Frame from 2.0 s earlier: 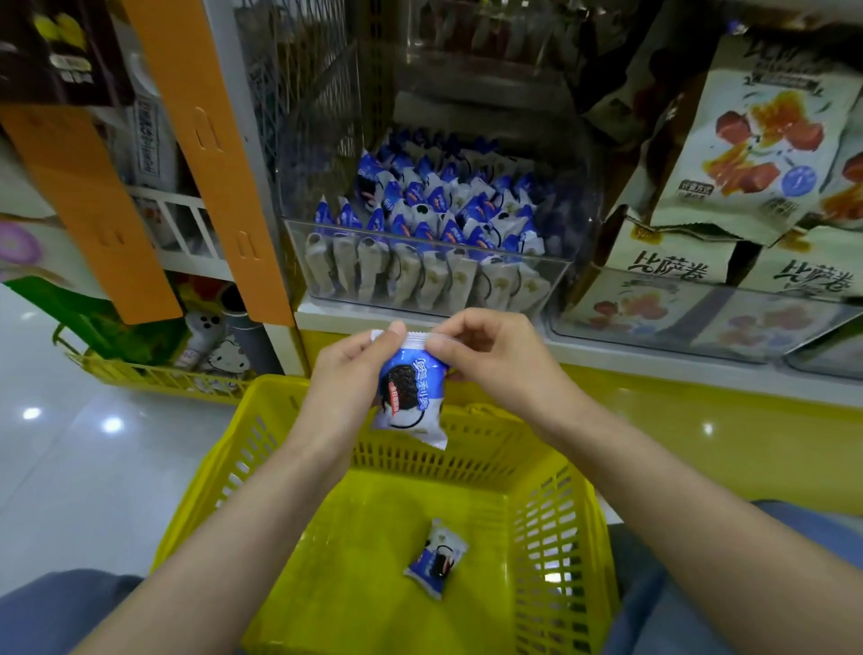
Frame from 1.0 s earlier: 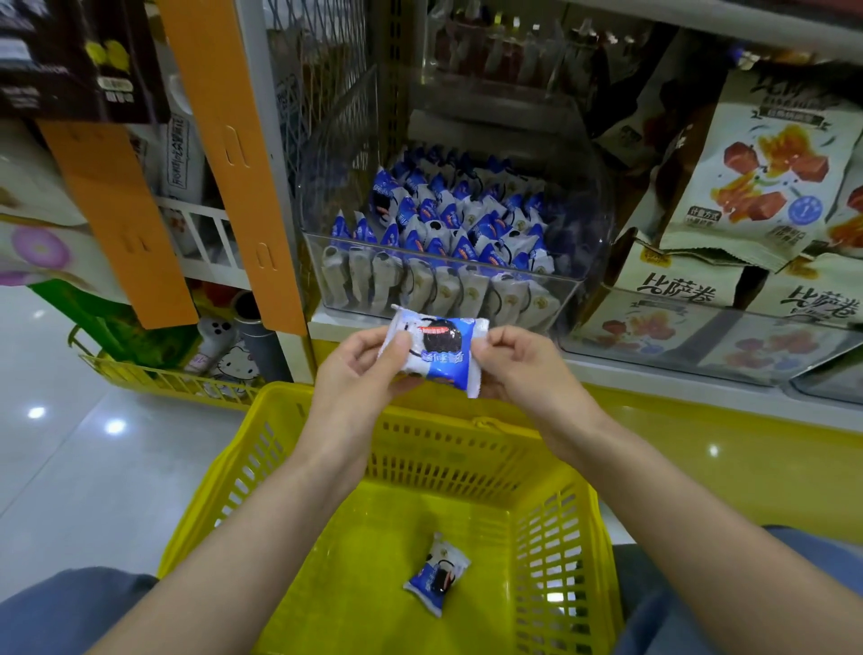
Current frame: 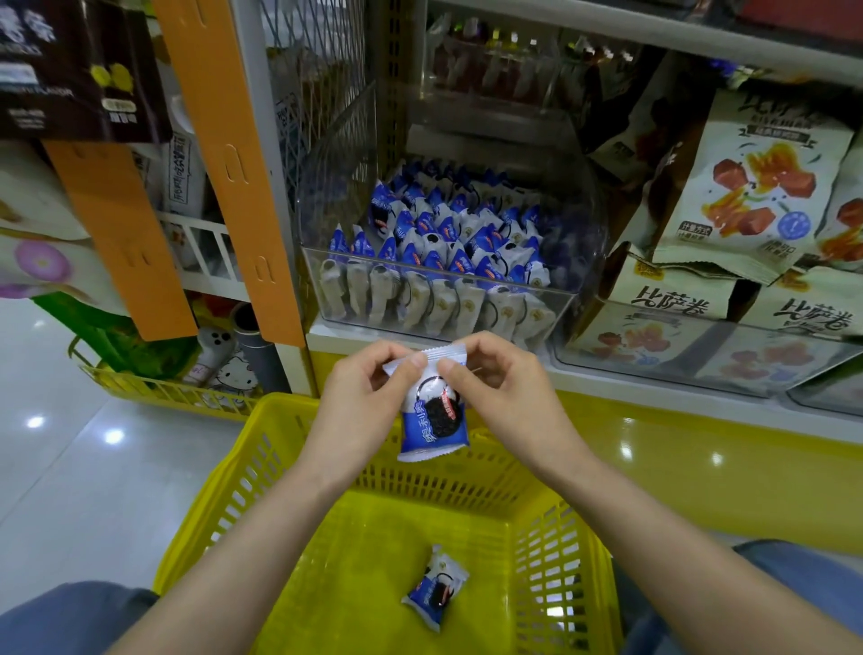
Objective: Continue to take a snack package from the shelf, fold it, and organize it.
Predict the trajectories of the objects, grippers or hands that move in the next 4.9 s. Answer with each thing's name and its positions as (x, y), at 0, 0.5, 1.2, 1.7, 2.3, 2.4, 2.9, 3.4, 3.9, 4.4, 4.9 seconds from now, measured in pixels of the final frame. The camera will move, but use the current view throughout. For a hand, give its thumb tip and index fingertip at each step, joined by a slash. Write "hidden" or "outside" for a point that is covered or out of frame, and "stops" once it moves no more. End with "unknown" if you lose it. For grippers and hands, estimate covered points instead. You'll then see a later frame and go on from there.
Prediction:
blue and white cookie packet: (433, 404) (452, 352) (439, 359) (426, 388) (417, 383) (440, 360) (448, 366) (439, 380) (430, 384) (420, 353) (403, 340)
left hand: (422, 354)/(430, 370) (400, 355)/(416, 362) (426, 356)/(434, 318) (429, 353)/(434, 348) (410, 339)/(397, 330) (435, 362)/(398, 323) (440, 389)/(443, 351) (423, 365)/(424, 351) (417, 355)/(406, 368) (407, 336)/(423, 331) (369, 313)/(392, 328)
right hand: (438, 360)/(437, 367) (473, 324)/(468, 329) (452, 341)/(444, 331) (437, 354)/(442, 356) (427, 367)/(420, 365) (444, 350)/(439, 349) (448, 355)/(455, 352) (423, 370)/(439, 361) (422, 379)/(430, 360) (413, 372)/(422, 314) (378, 386)/(404, 317)

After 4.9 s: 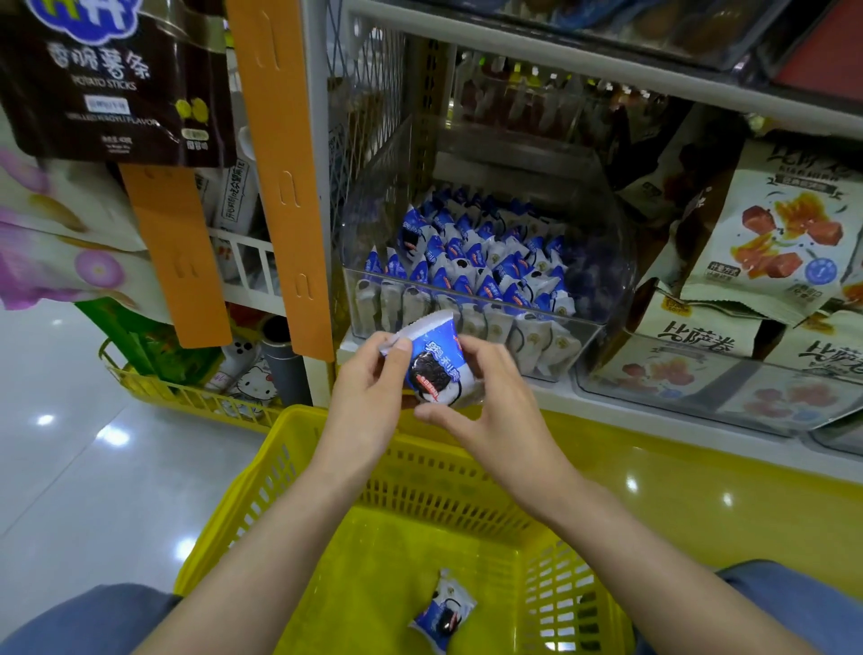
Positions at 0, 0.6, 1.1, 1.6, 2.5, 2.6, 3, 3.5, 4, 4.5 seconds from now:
blue and white cookie packet: (436, 362) (459, 195) (413, 227) hidden hidden hidden hidden hidden hidden hidden
blue and white cookie packet: hidden hidden hidden (413, 224) (434, 240) (424, 307) (442, 417) (467, 399) (446, 398) (471, 421)
left hand: (405, 334)/(425, 350) (418, 269)/(416, 259) (412, 288)/(409, 294) (412, 284)/(409, 292) (379, 255)/(392, 253) (405, 277)/(420, 285) (462, 395)/(458, 368) (464, 384)/(462, 385) (428, 363)/(437, 380) (447, 372)/(450, 382)
right hand: (411, 405)/(437, 340) (455, 190)/(471, 198) (393, 233)/(414, 239) (419, 209)/(427, 210) (467, 197)/(465, 200) (455, 262)/(454, 267) (458, 361)/(448, 377) (489, 353)/(489, 367) (450, 413)/(464, 357) (472, 371)/(474, 378)

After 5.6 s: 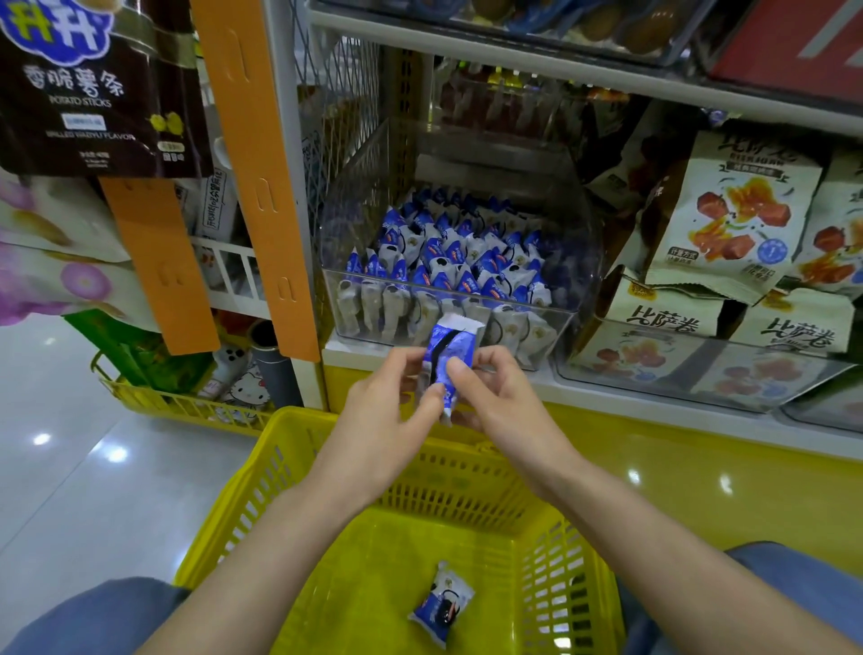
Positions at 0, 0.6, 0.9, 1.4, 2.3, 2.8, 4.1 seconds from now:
blue and white cookie packet: (449, 362) (433, 377) (422, 397) (445, 370) (455, 369) (432, 380) (450, 275)
left hand: (444, 383)/(445, 356) (419, 366)/(426, 347) (402, 361)/(404, 374) (437, 369)/(446, 346) (441, 368)/(441, 359) (410, 348)/(419, 357) (401, 258)/(410, 234)
right hand: (445, 361)/(449, 364) (422, 376)/(430, 352) (410, 400)/(416, 363) (431, 373)/(459, 334) (485, 334)/(483, 344) (435, 373)/(444, 328) (460, 273)/(458, 269)

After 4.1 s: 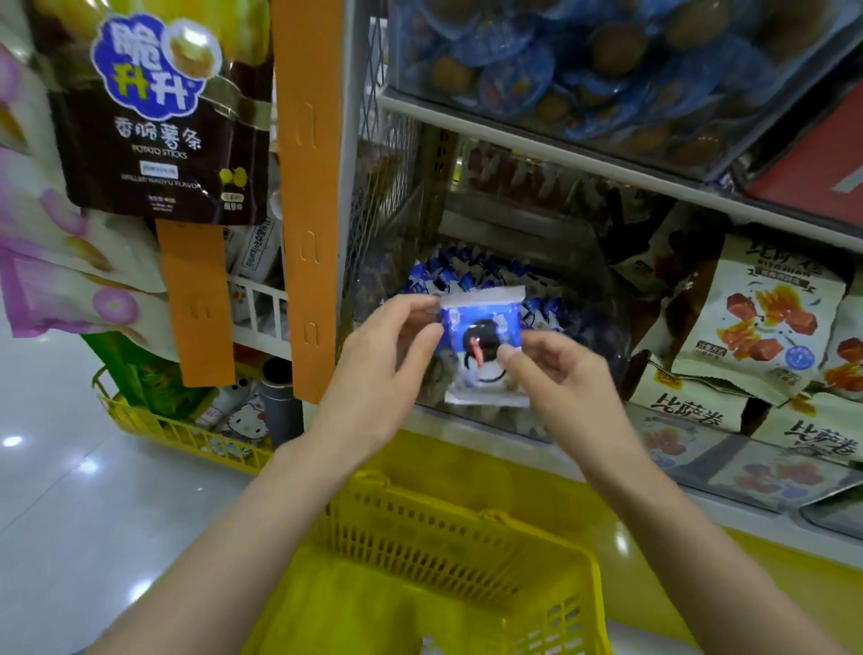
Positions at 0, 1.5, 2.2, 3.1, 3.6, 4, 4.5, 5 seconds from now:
blue and white cookie packet: hidden hidden (455, 285) (439, 481) (474, 433) (453, 468) (453, 480) (464, 476)
left hand: (438, 324)/(448, 301) (417, 330)/(414, 347) (419, 330)/(420, 338) (444, 424)/(444, 445) (461, 443)/(459, 429) (437, 431)/(446, 444) (443, 439)/(451, 448) (461, 434)/(456, 440)
right hand: (494, 345)/(492, 341) (409, 286)/(421, 303) (456, 270)/(466, 274) (450, 441)/(456, 452) (515, 417)/(516, 428) (447, 504)/(467, 444) (453, 458)/(460, 439) (479, 434)/(480, 439)

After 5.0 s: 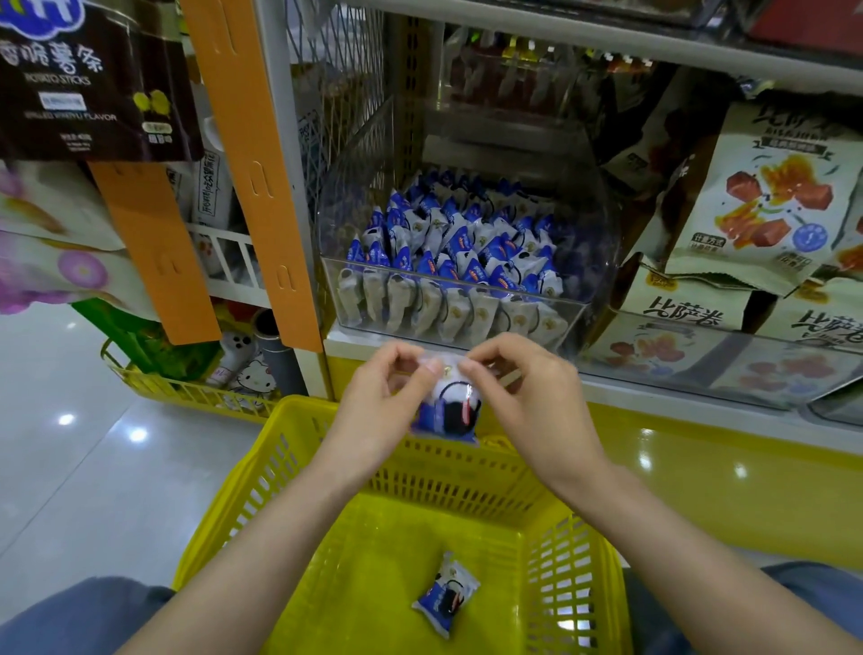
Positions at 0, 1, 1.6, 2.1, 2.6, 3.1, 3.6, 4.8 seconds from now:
blue and white cookie packet: (448, 401) (462, 367) (451, 387) (441, 405) (470, 379) (441, 377) (465, 193) hidden
left hand: (442, 360)/(439, 368) (457, 386)/(452, 351) (431, 369)/(438, 352) (424, 363)/(421, 374) (464, 381)/(483, 361) (436, 338)/(447, 333) (398, 252)/(395, 241) (396, 259)/(397, 285)
right hand: (459, 358)/(461, 363) (458, 367)/(460, 367) (431, 394)/(437, 357) (423, 416)/(424, 374) (442, 393)/(477, 339) (458, 377)/(452, 346) (470, 192)/(479, 187) (447, 190)/(452, 205)

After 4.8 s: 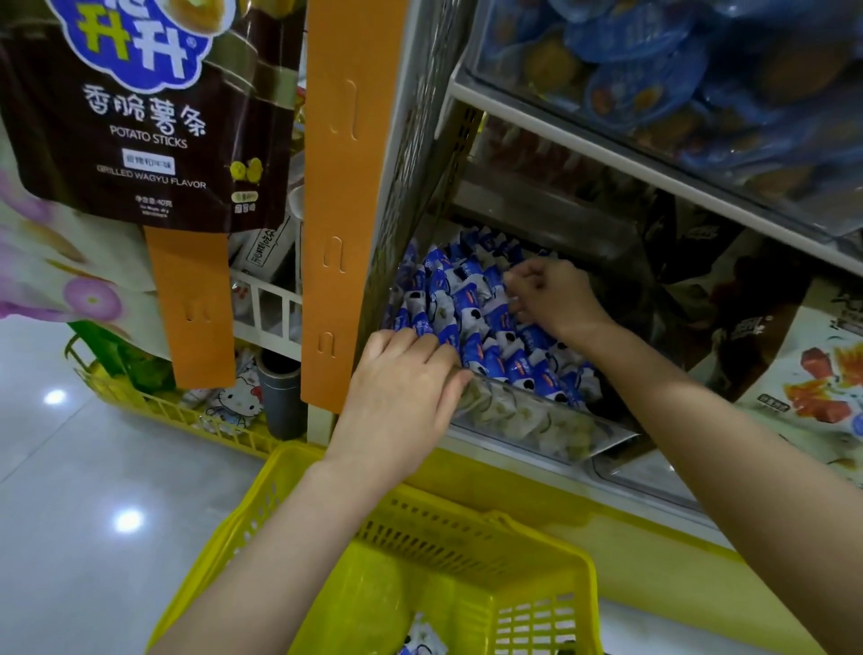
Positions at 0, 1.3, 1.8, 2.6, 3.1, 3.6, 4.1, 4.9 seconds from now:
blue and white cookie packet: hidden (497, 482) (476, 525) (491, 480) (499, 524) (497, 530) (491, 451) (507, 463)
left hand: (466, 362)/(450, 375) (513, 477)/(509, 449) (482, 462)/(500, 484) (464, 435)/(473, 456) (501, 469)/(500, 494) (492, 458)/(486, 486) (475, 425)/(499, 443) (506, 482)/(511, 447)
right hand: (503, 271)/(503, 283) (515, 432)/(511, 447) (487, 485)/(489, 479) (490, 507)/(488, 471) (499, 466)/(497, 475) (503, 475)/(499, 472) (502, 501)/(496, 481) (521, 457)/(503, 447)

